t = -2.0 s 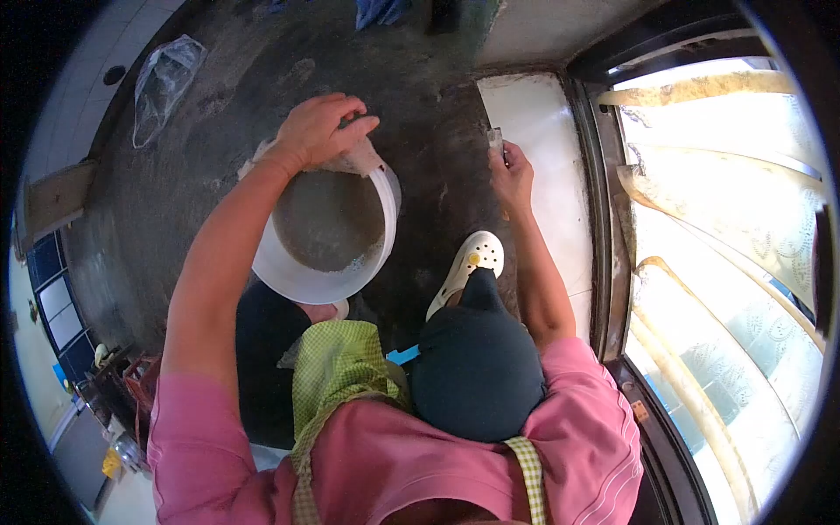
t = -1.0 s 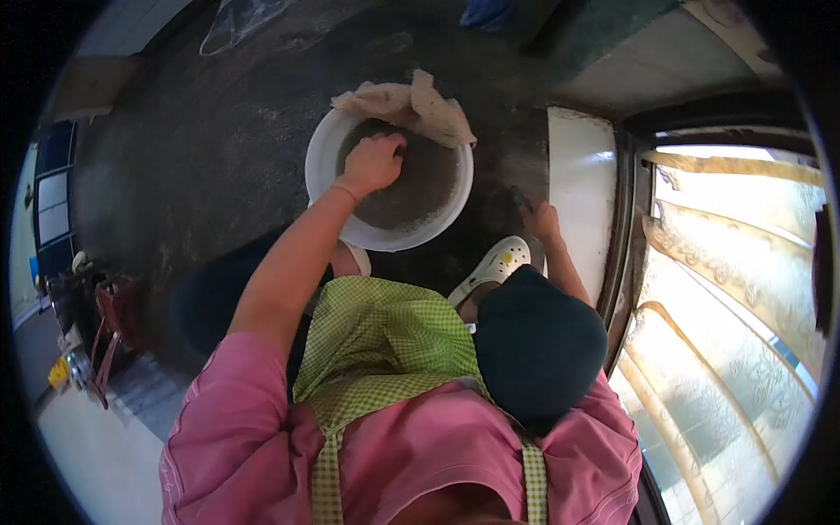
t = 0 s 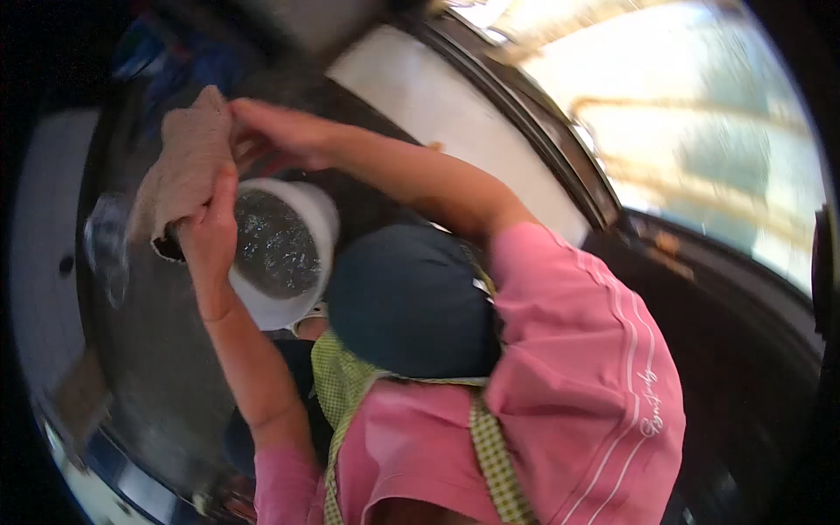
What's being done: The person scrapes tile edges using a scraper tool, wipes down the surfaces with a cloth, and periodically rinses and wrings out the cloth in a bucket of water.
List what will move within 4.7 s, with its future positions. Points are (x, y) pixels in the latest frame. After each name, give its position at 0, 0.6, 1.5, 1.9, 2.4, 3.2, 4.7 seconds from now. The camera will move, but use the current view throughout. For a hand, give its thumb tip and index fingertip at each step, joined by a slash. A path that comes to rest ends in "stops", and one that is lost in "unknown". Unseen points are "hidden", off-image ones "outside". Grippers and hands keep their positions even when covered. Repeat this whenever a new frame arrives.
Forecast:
scraper with wooden handle: (433, 147) (433, 147) (433, 147) (433, 147) (433, 147) (433, 147) (416, 145)
beige and dark cloth: (188, 168) (563, 217) (564, 212) (480, 110) (557, 222) (518, 166) (397, 76)
left hand: (239, 181)/(219, 162) (301, 166)/(292, 148) (282, 185)/(270, 172) (281, 187)/(271, 174) (282, 184)/(272, 173) (285, 188)/(274, 179) (281, 182)/(274, 181)
right hand: (234, 119)/(225, 123) (532, 206)/(541, 204) (545, 193)/(553, 199) (449, 110)/(461, 103) (541, 211)/(559, 206) (502, 175)/(512, 176) (425, 164)/(409, 141)

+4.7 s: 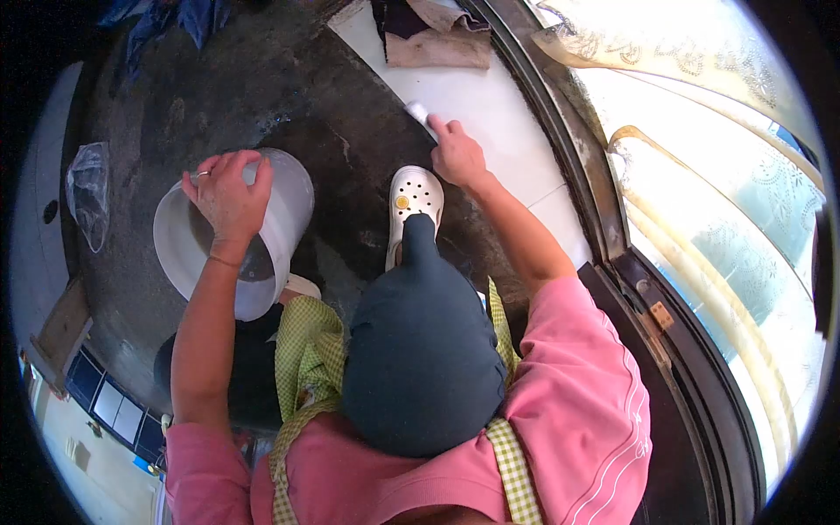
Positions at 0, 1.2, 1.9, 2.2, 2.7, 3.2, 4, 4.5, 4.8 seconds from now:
scraper with wooden handle: (434, 133) (535, 117) (534, 116) (527, 107) (528, 107) (534, 120) (506, 72) (549, 147) (548, 146)
right hand: (441, 150)/(430, 120) (541, 129)/(530, 111) (539, 132)/(529, 117) (535, 118)/(524, 102) (533, 118)/(524, 103) (536, 129)/(529, 116) (506, 80)/(500, 67) (553, 158)/(547, 142) (551, 160)/(545, 142)

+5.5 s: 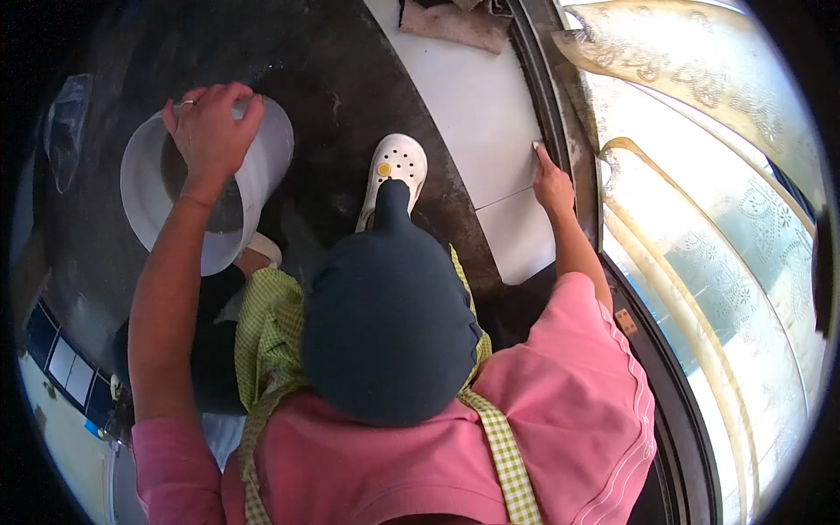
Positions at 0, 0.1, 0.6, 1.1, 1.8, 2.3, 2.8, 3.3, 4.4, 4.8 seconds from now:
scraper with wooden handle: (539, 152) (539, 145) (525, 96) (519, 79) (433, 118) (431, 144) stops
beige and dark cloth: (455, 18) (455, 18) (455, 18) (455, 18) (455, 18) (461, 32) (524, 177) (546, 241) (497, 77) outside
right hand: (540, 163)/(537, 146) (539, 157)/(537, 139) (531, 111)/(525, 91) (527, 91)/(518, 74) (433, 121)/(437, 100) (451, 27)/(478, 6) (518, 180)/(542, 165) (560, 239)/(564, 259) (488, 75)/(496, 55) outside

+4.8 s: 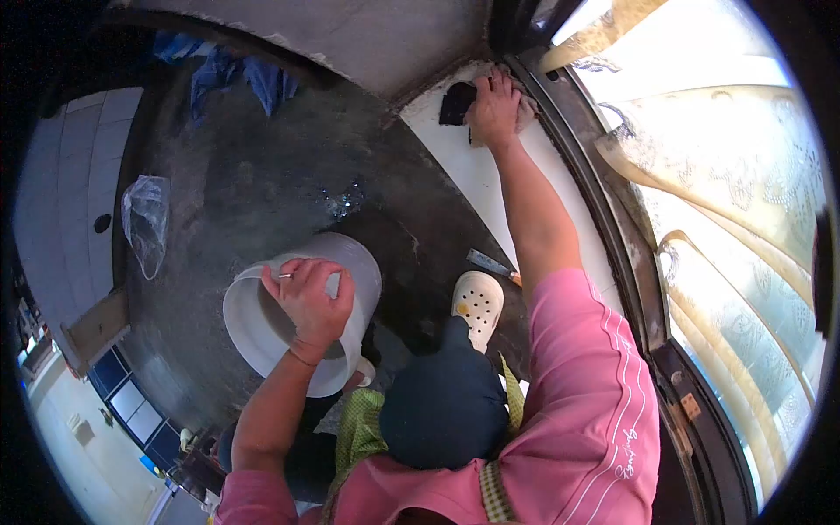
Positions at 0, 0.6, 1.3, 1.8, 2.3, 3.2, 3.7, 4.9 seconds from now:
scraper with wooden handle: (507, 273) (507, 273) (507, 273) (507, 273) (507, 273) (507, 273) (526, 147) (544, 117)
beige and dark cloth: (480, 106) (443, 131) (413, 139) (445, 101) (406, 225) stops
left hand: (340, 273)/(336, 271) (340, 274)/(337, 273) (267, 238)/(265, 236) (262, 240)/(262, 238) stops
right hand: (478, 101)/(479, 81) (442, 141)/(427, 123) (404, 147)/(395, 122) (434, 111)/(434, 80) (408, 219)/(395, 207) (441, 239)/(439, 210) (523, 160)/(523, 135) (535, 123)/(535, 121)

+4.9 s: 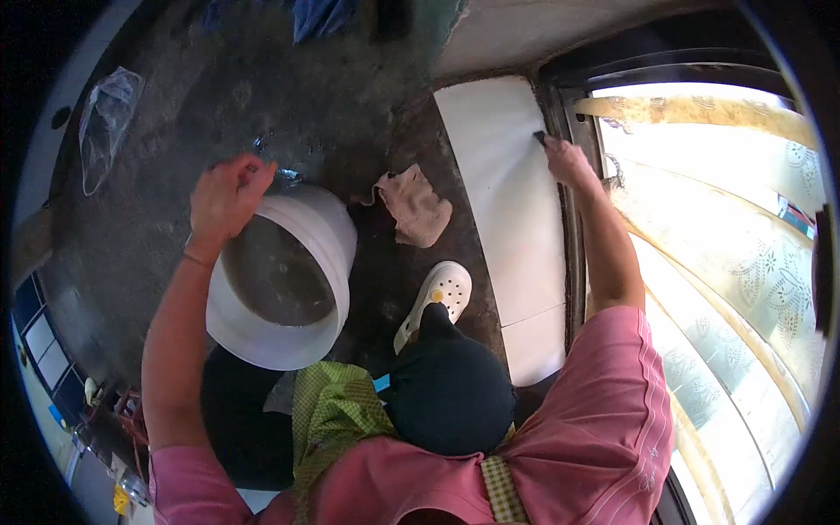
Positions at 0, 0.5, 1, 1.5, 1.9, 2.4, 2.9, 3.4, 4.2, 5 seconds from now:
scraper with wooden handle: (549, 144) (531, 102) (533, 113) (520, 103) (519, 98) (512, 88) (525, 84) (528, 87) (499, 103) (451, 116)
right hand: (546, 148)/(544, 146) (532, 110)/(530, 106) (538, 120)/(532, 119) (525, 109)/(524, 106) (523, 108)/(523, 105) (515, 103)/(517, 105) (527, 97)/(526, 95) (531, 100)/(531, 99) (511, 116)/(507, 108) (467, 129)/(462, 118)

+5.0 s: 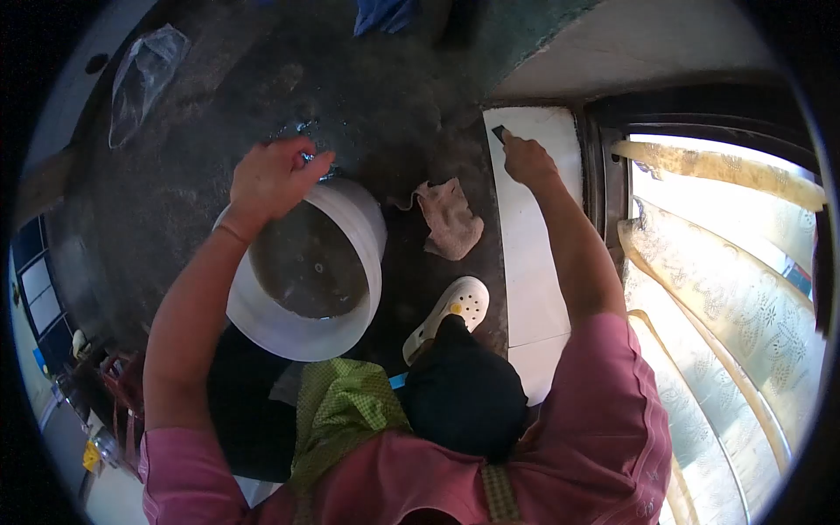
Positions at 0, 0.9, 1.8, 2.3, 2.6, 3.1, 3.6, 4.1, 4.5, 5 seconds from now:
scraper with wooden handle: (507, 139) (530, 121) (557, 124) (498, 131) (569, 235) (582, 205) (575, 164) (570, 165) (570, 193) (568, 153)
right hand: (511, 151)/(506, 140) (531, 126)/(523, 116) (553, 126)/(550, 117) (498, 133)/(492, 122) (569, 242)/(570, 227) (583, 214)/(580, 205) (582, 173)/(581, 172) (576, 170)/(575, 168) (574, 197)/(574, 191) (574, 161)/(572, 158)

